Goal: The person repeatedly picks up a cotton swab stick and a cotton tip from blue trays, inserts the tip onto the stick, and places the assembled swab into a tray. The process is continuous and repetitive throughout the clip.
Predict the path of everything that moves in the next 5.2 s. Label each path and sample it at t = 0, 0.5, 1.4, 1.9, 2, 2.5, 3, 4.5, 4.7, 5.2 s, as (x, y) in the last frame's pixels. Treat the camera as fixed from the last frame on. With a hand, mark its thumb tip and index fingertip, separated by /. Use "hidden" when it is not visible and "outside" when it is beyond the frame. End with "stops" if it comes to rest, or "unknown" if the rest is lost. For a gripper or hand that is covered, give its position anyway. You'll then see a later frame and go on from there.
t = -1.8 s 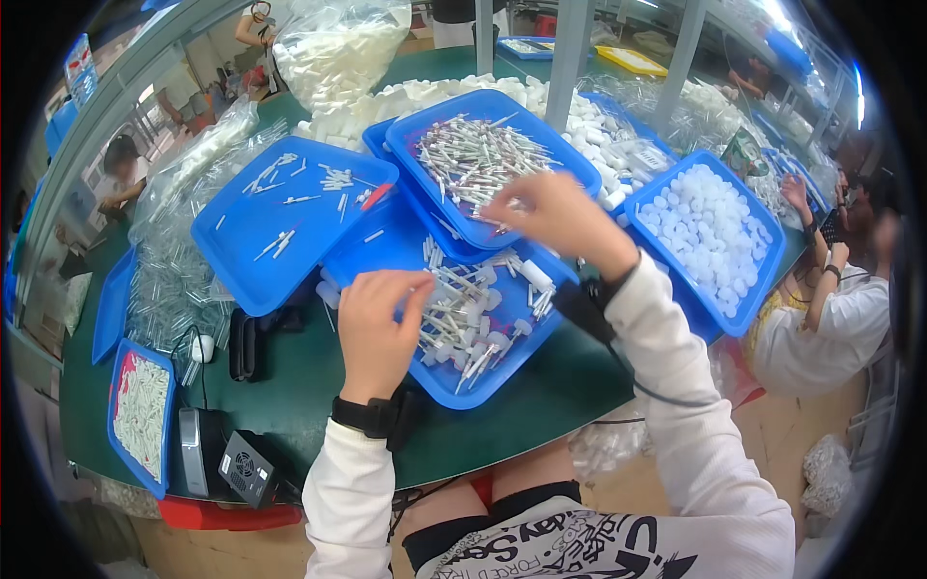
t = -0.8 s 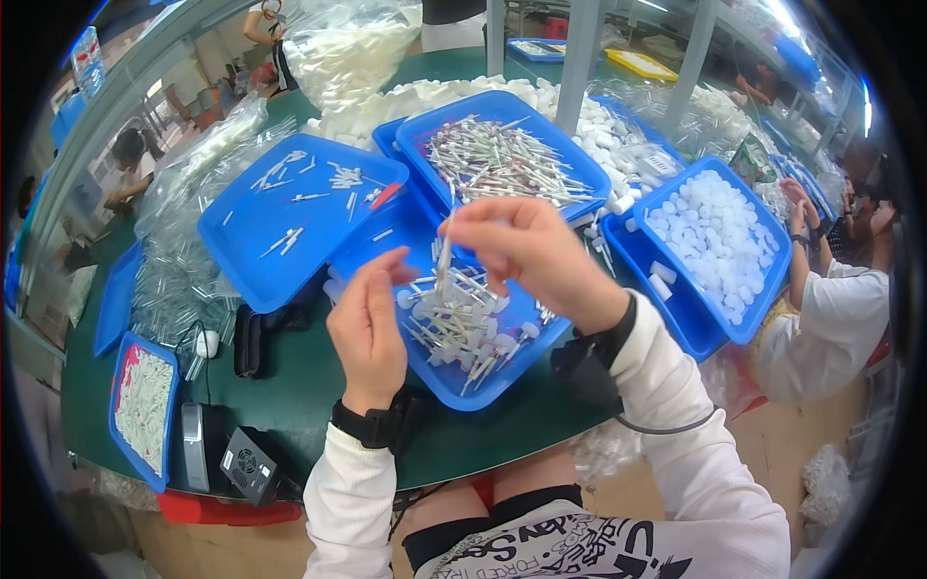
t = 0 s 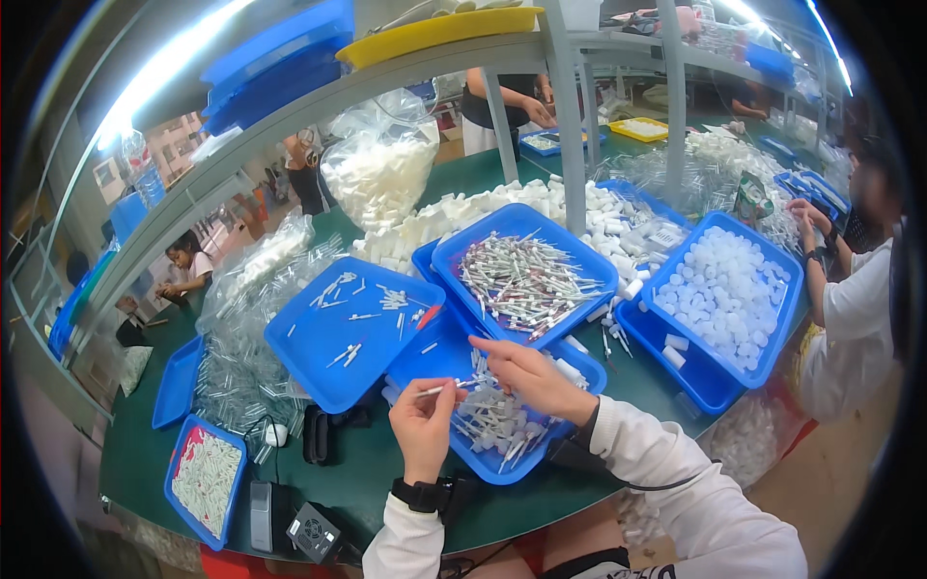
thin white swab stick: (442, 388) (459, 384) (471, 385) (465, 385) (466, 382) hidden hidden (472, 391) stops
translucent white plastic cap: hidden (486, 368) (482, 376) (477, 372) (478, 371) (489, 372) (489, 381) (483, 384) stops
left hand: (451, 384)/(452, 382) (456, 391)/(455, 373) (465, 386)/(469, 383) (456, 386)/(457, 380) (460, 385)/(461, 380) (472, 394)/(473, 380) (480, 396)/(481, 391) (466, 396)/(470, 392) stops
right hand: (488, 363)/(471, 348) (479, 381)/(472, 367) (486, 391)/(477, 366) (481, 386)/(472, 361) (483, 385)/(472, 361) (493, 385)/(482, 362) (495, 398)/(488, 374) (490, 394)/(483, 380) stops

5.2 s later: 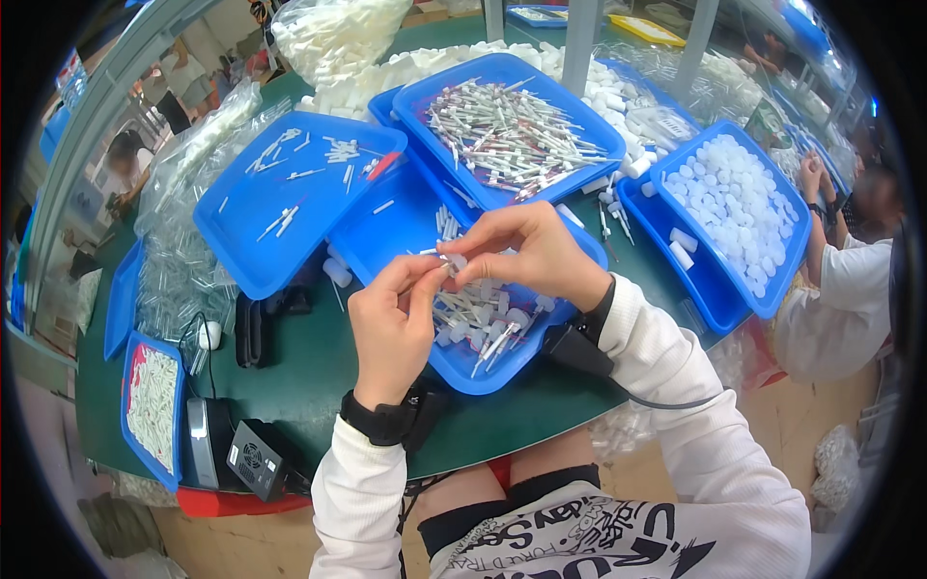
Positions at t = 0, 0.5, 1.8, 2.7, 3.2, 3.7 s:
left hand: (437, 271)/(441, 266) (425, 264)/(427, 257) (425, 260)/(416, 257) (425, 261)/(414, 254) (432, 263)/(420, 255) (372, 240)/(420, 229)
right hand: (463, 277)/(451, 254) (496, 280)/(506, 214) (422, 477)/(426, 475) (704, 163)/(705, 152) (466, 160)/(451, 153) (439, 266)/(420, 261)

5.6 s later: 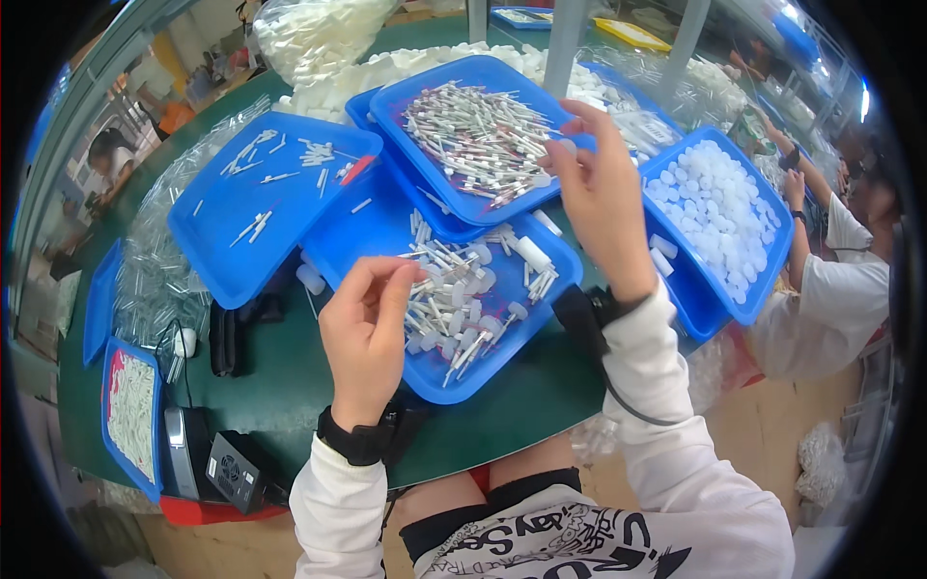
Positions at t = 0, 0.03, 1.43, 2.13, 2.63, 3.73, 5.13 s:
left hand: (401, 274)/(410, 271) (401, 275)/(410, 273) (409, 290)/(413, 282) (404, 284)/(404, 276) (407, 289)/(411, 286) (379, 267)/(371, 245) (393, 277)/(390, 266)
right hand: (537, 157)/(547, 109) (531, 161)/(540, 112) (439, 294)/(418, 257) (437, 288)/(421, 249) (441, 292)/(418, 261) (492, 120)/(498, 116) (437, 271)/(415, 237)

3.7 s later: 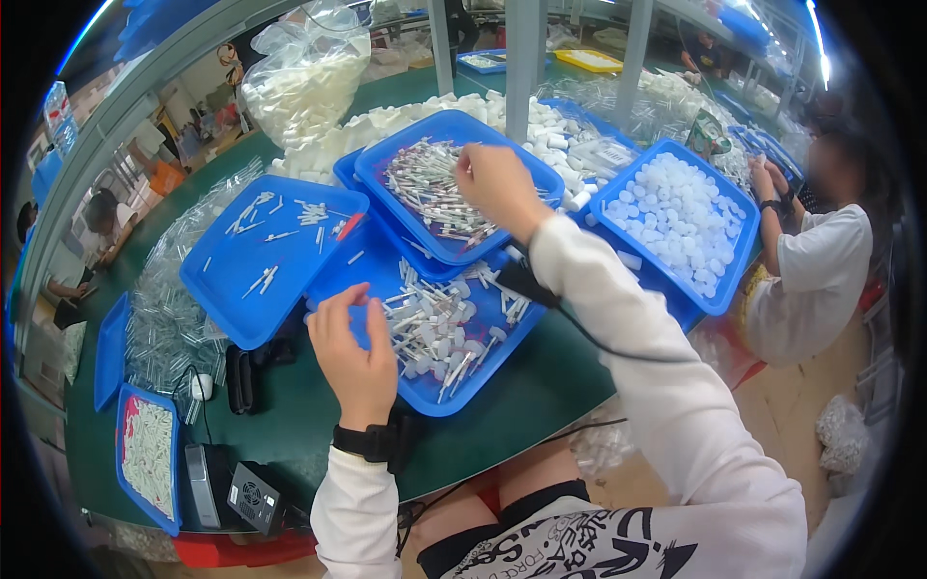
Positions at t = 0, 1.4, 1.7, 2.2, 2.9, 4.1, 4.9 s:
thin white swab stick: hidden (391, 300) (394, 307) (400, 311) (399, 320) (409, 317) hidden
translucent white plastic cap: hidden (411, 288) (417, 283) (415, 294) (410, 313) (418, 312) hidden
left hand: (373, 307)/(365, 290) (385, 314)/(382, 304) (389, 313)/(393, 308) (397, 319)/(396, 312) (400, 333)/(403, 313) (401, 330)/(405, 319) (371, 329)/(366, 298)
right hand: (459, 170)/(464, 166) (420, 303)/(400, 278) (426, 290)/(406, 260) (423, 303)/(397, 281) (422, 329)/(402, 305) (438, 302)/(427, 284) (503, 214)/(503, 206)

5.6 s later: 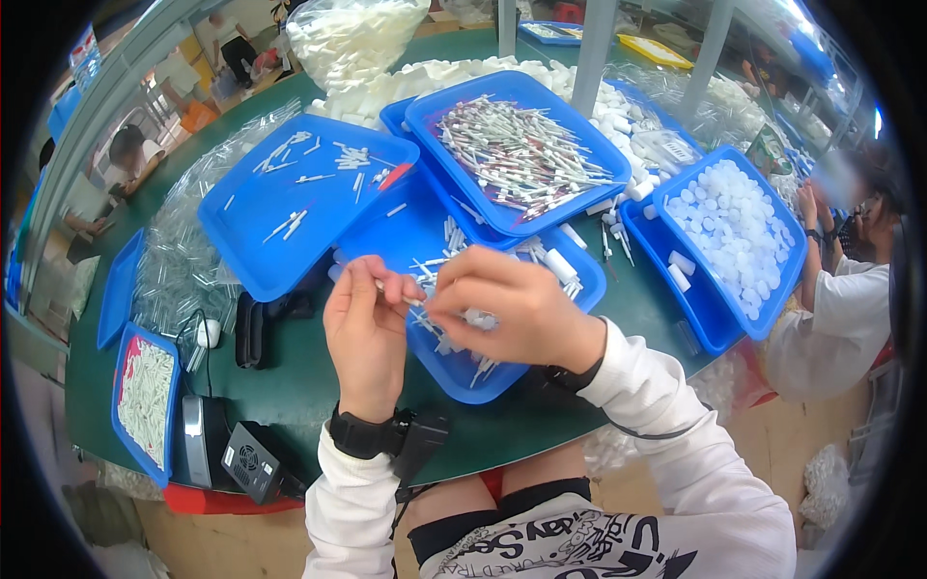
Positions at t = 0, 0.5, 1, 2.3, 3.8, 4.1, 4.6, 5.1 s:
thin white swab stick: (398, 295) (436, 271) (441, 281) (455, 286) (455, 303) (445, 300) (450, 302) (453, 307)
translucent white plastic cap: hidden (470, 250) (462, 270) (470, 268) hidden (508, 238) (469, 291) (466, 302)
left hand: (346, 257)/(382, 254) (380, 273)/(440, 277) (433, 283)/(430, 282) (438, 288)/(449, 275) (450, 313)/(451, 304) stops
right hand: (449, 314)/(439, 303) (473, 257)/(454, 240) (462, 299)/(457, 256) (472, 298)/(468, 253) (493, 298)/(492, 292) (500, 265)/(496, 228) (467, 319)/(460, 277) (467, 324)/(459, 285)

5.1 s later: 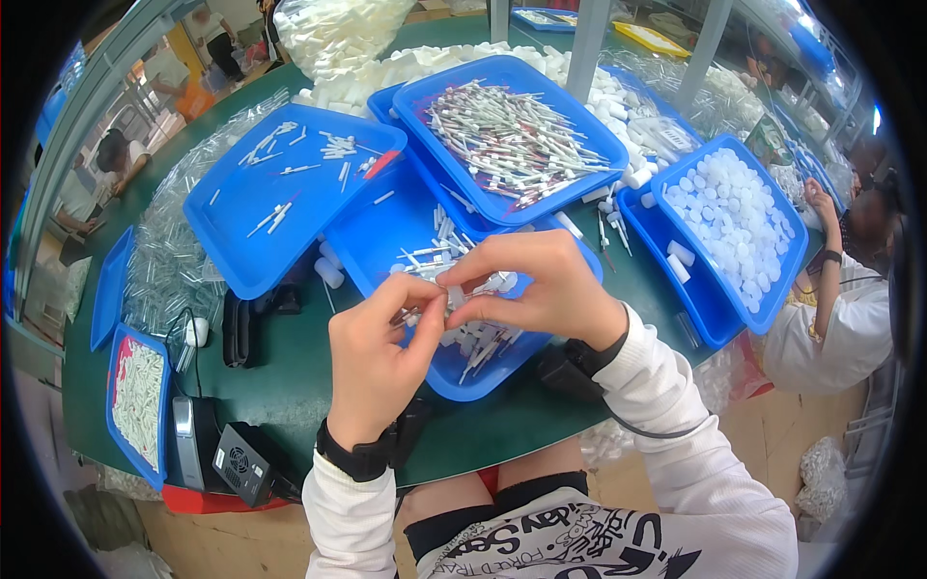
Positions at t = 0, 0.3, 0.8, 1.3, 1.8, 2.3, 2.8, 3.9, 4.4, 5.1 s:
thin white swab stick: (442, 301) (439, 295) (445, 287) (443, 282) (447, 285) hidden hidden hidden hidden hidden
translucent white plastic cap: (455, 297) (452, 292) (463, 280) (458, 272) (456, 275) hidden hidden hidden hidden hidden
thin white swab stick: hidden hidden hidden hidden hidden hidden hidden (404, 300) (424, 306) (426, 272)
translucent white plastic cap: hidden hidden hidden hidden hidden hidden hidden hidden (692, 151) (440, 254)
left hand: (436, 300)/(436, 299) (434, 299)/(433, 299) (428, 300)/(438, 265) (423, 291)/(424, 280) (427, 293)/(434, 282) (411, 280)/(404, 280) (394, 267)/(379, 281) (387, 265)/(406, 251) (410, 272)/(431, 264) (415, 282)/(434, 291)
right hand: (457, 320)/(448, 278) (452, 319)/(446, 277) (463, 306)/(459, 267) (470, 295)/(457, 261) (467, 298)/(460, 265) (605, 198)/(606, 185) (507, 157)/(508, 153) (677, 214)/(679, 204) (689, 165)/(701, 152) (461, 252)/(436, 256)

